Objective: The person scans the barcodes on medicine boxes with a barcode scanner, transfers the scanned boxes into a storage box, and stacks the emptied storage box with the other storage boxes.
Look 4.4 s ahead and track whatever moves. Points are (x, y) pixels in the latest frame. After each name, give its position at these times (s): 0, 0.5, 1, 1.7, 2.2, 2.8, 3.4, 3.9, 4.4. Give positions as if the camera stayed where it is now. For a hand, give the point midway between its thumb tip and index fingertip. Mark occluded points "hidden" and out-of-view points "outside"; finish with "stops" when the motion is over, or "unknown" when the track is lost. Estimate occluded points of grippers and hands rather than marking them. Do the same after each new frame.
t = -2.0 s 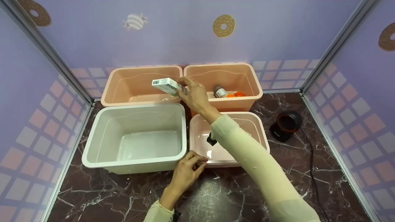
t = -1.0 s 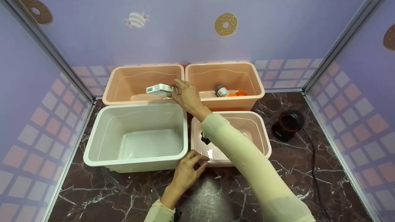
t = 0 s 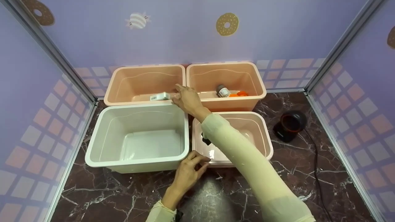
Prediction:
white and green medicine box: (160, 97) (173, 96) stops
right hand: (170, 91) (178, 94) (187, 96) (200, 98) (211, 99) (224, 101) (239, 105) (250, 107) (260, 112)

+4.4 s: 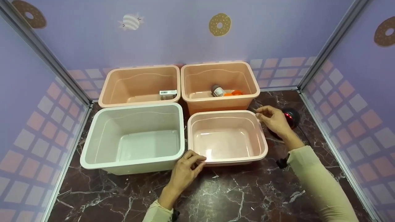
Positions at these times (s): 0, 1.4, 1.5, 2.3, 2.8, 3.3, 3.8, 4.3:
light pink plastic storage box: (226, 138) (229, 138) (229, 137) (233, 131) (230, 123) (217, 116) (198, 114) (175, 114)
left hand: (204, 158) (204, 159) (204, 160) (205, 155) (198, 147) (183, 142) (161, 138) (135, 140)
right hand: (254, 111) (257, 116) (258, 116) (266, 106) (266, 96) (256, 88) (239, 86) (220, 87)

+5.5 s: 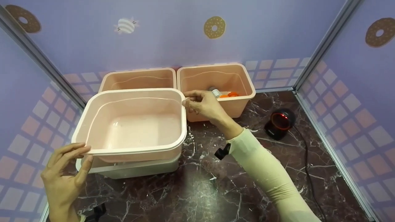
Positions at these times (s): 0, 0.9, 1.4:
light pink plastic storage box: (131, 125) (126, 127) (131, 135)
left hand: (88, 151) (85, 155) (97, 162)
right hand: (181, 97) (171, 101) (172, 108)

